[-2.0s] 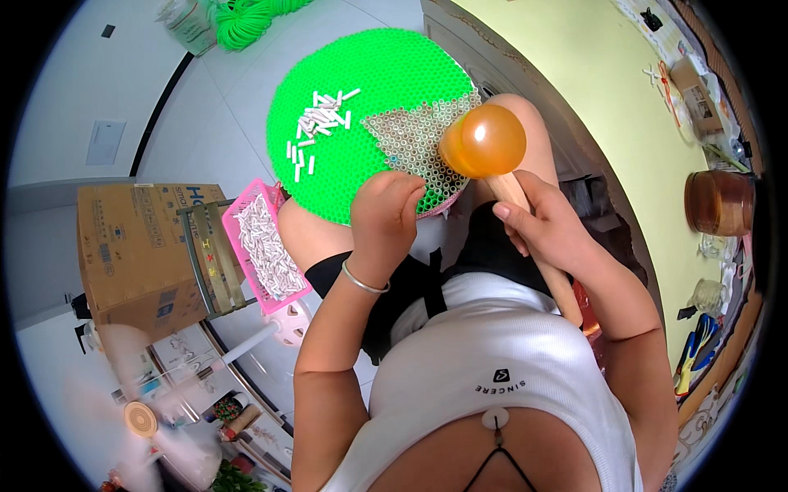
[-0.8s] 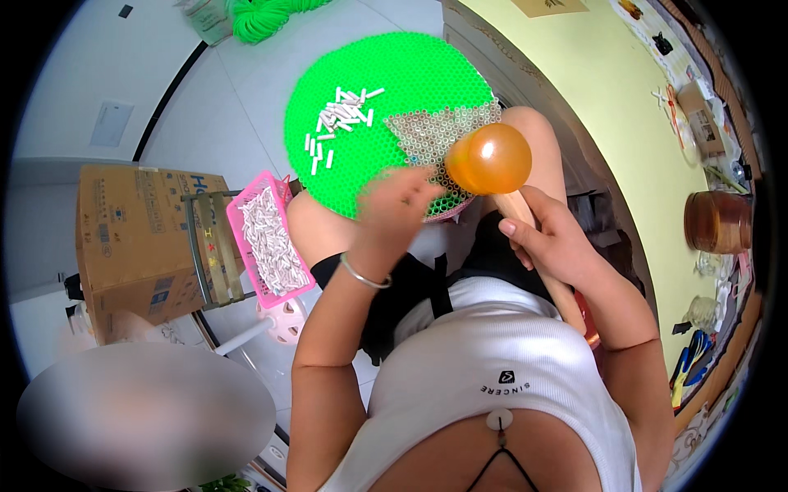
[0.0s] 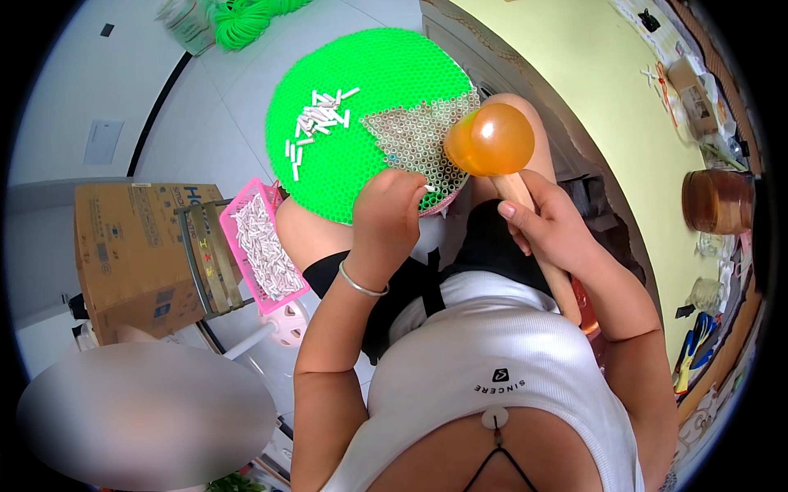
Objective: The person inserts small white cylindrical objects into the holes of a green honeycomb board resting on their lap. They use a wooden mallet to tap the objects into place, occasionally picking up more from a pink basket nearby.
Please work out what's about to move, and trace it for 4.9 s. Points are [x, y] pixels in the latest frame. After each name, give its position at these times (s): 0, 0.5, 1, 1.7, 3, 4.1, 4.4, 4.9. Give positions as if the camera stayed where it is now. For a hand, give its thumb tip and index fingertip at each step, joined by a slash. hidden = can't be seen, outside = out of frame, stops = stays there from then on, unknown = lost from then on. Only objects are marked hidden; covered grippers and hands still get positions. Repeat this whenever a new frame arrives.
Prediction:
wooden mallet with amber head: [501, 161] [491, 180] [482, 178] [500, 171] [485, 215] [488, 210] [479, 196] [495, 179]
left hand: [422, 191]/[422, 184] [427, 192]/[425, 183] [299, 158]/[292, 149] [303, 154]/[293, 153] [324, 178]/[320, 162] [323, 175]/[321, 150] [301, 186]/[304, 170] [418, 204]/[420, 199]
right hand: [497, 203]/[502, 204] [490, 223]/[494, 216] [482, 220]/[485, 206] [496, 211]/[504, 214] [490, 247]/[498, 222] [485, 248]/[487, 218] [483, 238]/[487, 218] [495, 224]/[489, 205]

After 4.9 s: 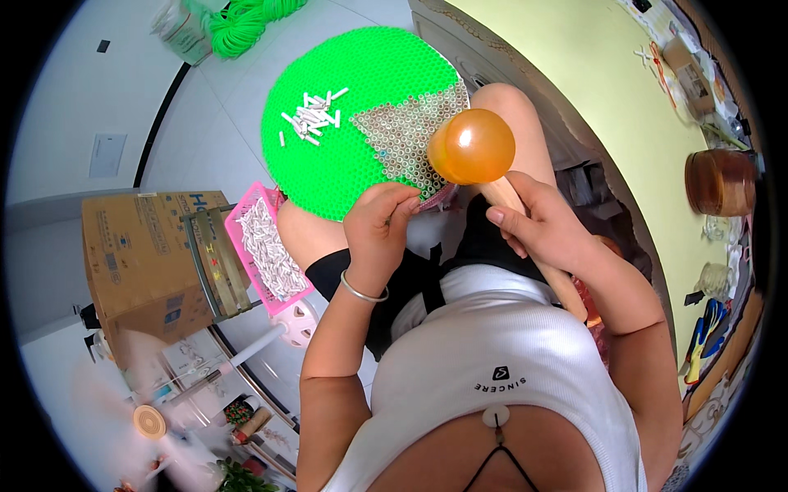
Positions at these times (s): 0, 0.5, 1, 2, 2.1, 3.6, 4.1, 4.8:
wooden mallet with amber head: [486, 169] [483, 176] [455, 204] [487, 178] [485, 180] [478, 172] [472, 188] [480, 173]
left hand: [412, 198]/[414, 193] [420, 200]/[421, 190] [337, 119]/[333, 109] [413, 196]/[417, 191] [413, 196]/[418, 192] [411, 188]/[409, 179] [349, 96]/[344, 87] [407, 183]/[406, 176]
right hand: [488, 214]/[482, 195] [482, 219]/[489, 217] [468, 242]/[475, 222] [486, 218]/[490, 212] [485, 219]/[489, 212] [480, 218]/[486, 212] [476, 229]/[482, 209] [480, 215]/[485, 206]

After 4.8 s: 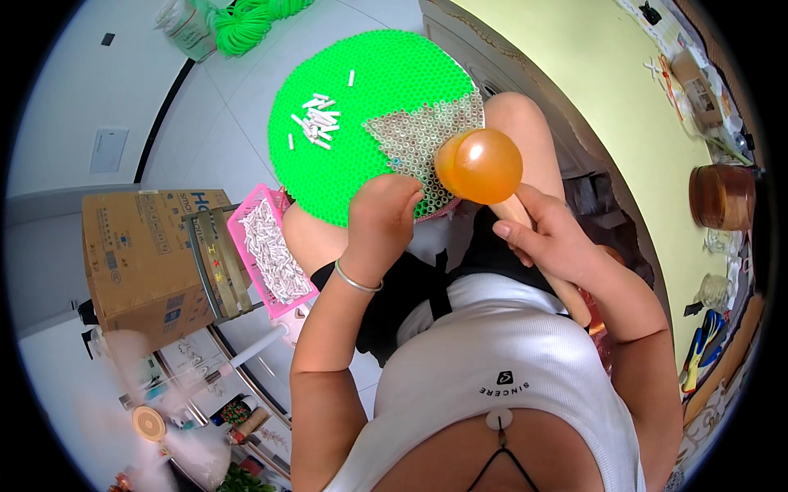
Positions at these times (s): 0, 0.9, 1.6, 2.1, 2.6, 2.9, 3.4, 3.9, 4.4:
wooden mallet with amber head: [494, 186] [504, 160] [484, 177] [465, 167] [488, 176] [477, 183] [432, 196] [482, 172] [463, 192]
small white tube: [351, 77] [407, 186] hidden hidden hidden hidden hidden hidden hidden
left hand: [419, 192]/[418, 185] [409, 191]/[408, 180] [412, 190]/[418, 183] [334, 132]/[335, 131] [407, 188]/[403, 183] [409, 187]/[407, 180] [318, 145]/[308, 142] [410, 197]/[409, 191] [330, 145]/[323, 137]
right hand: [492, 227]/[496, 218] [501, 205]/[509, 208] [484, 223]/[490, 220] [470, 214]/[474, 197] [487, 218]/[487, 205] [478, 226]/[480, 212] [448, 230]/[460, 204] [482, 217]/[487, 210] [466, 237]/[468, 208]

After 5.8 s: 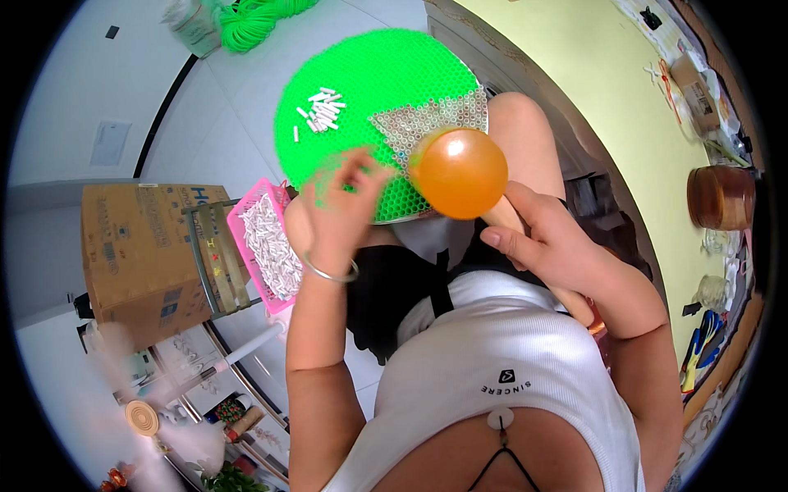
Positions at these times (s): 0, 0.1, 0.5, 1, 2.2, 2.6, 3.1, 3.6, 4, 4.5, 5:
wooden mallet with amber head: [475, 189] [475, 198] [491, 165] [492, 173] [482, 175] [479, 173] [466, 168] [434, 161] [454, 146] [466, 128] [434, 163]
small white tube: [295, 134] [295, 134] [315, 140] hidden hidden hidden hidden hidden hidden hidden hidden
small white tube: hidden hidden [299, 114] [299, 114] [375, 169] hidden hidden hidden hidden hidden hidden
small white tube: hidden hidden hidden hidden hidden hidden hidden hidden hidden [390, 172] [363, 167]
left hand: [382, 171]/[374, 155] [341, 143]/[327, 130] [317, 147]/[311, 136] [422, 204]/[426, 199] [369, 170]/[364, 164] [395, 176]/[394, 170] [397, 173]/[398, 164] [326, 147]/[324, 139] [332, 129]/[337, 125] [390, 175]/[386, 169] [363, 173]/[358, 170]
right hand: [482, 235]/[485, 213] [477, 242]/[478, 213] [491, 208]/[496, 208] [494, 213]/[498, 208] [485, 215]/[488, 214] [482, 215]/[485, 211] [472, 210]/[477, 206] [452, 196]/[465, 181] [460, 192]/[468, 188] [467, 174]/[473, 175] [440, 199]/[447, 176]

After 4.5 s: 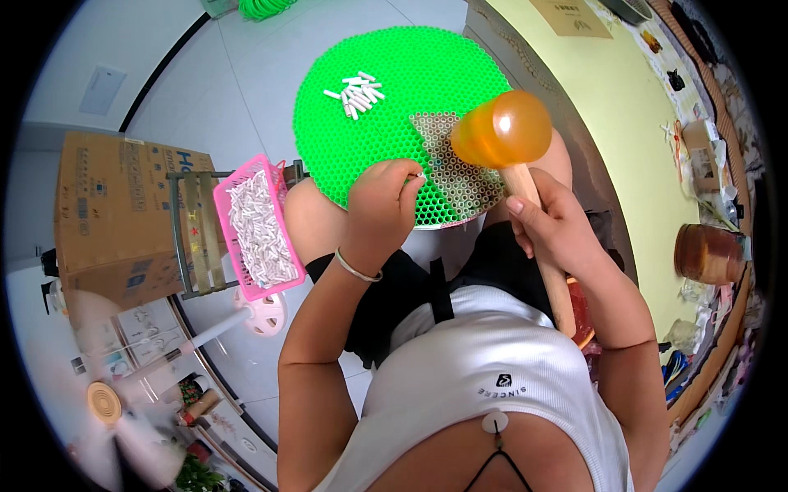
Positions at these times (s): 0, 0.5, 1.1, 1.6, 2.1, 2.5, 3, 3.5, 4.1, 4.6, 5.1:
wooden mallet with amber head: [511, 153] [478, 181] [494, 170] [491, 174] [457, 174] [499, 175] [500, 176] [498, 178] [499, 178] [489, 178] [492, 171]
small white tube: [420, 177] [394, 166] hidden hidden hidden hidden hidden hidden hidden hidden hidden
left hand: [419, 180]/[416, 173] [392, 172]/[388, 168] [418, 176]/[417, 170] [423, 177]/[423, 168] [344, 111]/[333, 103] [343, 112]/[333, 105] [404, 171]/[401, 162] [425, 184]/[425, 178] [427, 185]/[426, 180] [424, 189]/[425, 175] [331, 115]/[332, 99]
right hand: [505, 197]/[506, 198] [480, 218]/[486, 195] [491, 212]/[494, 210] [491, 209]/[491, 200] [467, 213]/[477, 202] [499, 212]/[495, 209] [501, 211]/[496, 207] [498, 212]/[494, 208] [497, 213]/[493, 209] [491, 217]/[492, 214] [482, 219]/[488, 207]

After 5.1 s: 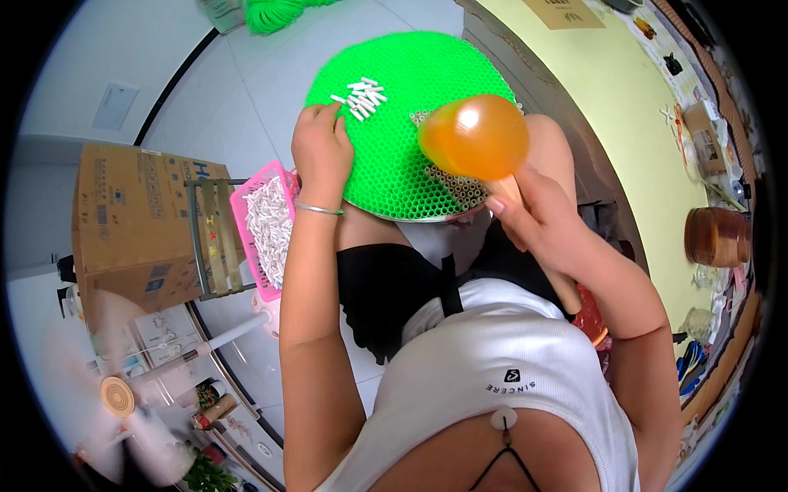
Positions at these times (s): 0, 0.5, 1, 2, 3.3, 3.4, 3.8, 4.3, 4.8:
wooden mallet with amber head: [489, 159] [485, 174] [506, 167] [504, 172] [503, 178] [504, 177] [504, 180] [465, 198] [521, 177]
small white tube: [337, 98] [380, 134] [431, 180] hidden hidden hidden hidden hidden hidden
left hand: [339, 119]/[339, 104] [333, 112]/[336, 102] [429, 184]/[425, 174] [435, 183]/[437, 177] [364, 134]/[367, 121] [374, 142]/[376, 128] [432, 190]/[432, 185] [369, 120]/[377, 104] [400, 162]/[396, 149]
right hand: [481, 204]/[488, 194] [490, 209]/[490, 212] [506, 204]/[507, 208] [501, 210]/[499, 209] [505, 213]/[503, 214] [505, 212]/[503, 213] [505, 215]/[502, 213] [481, 229]/[490, 209] [518, 212]/[520, 218]

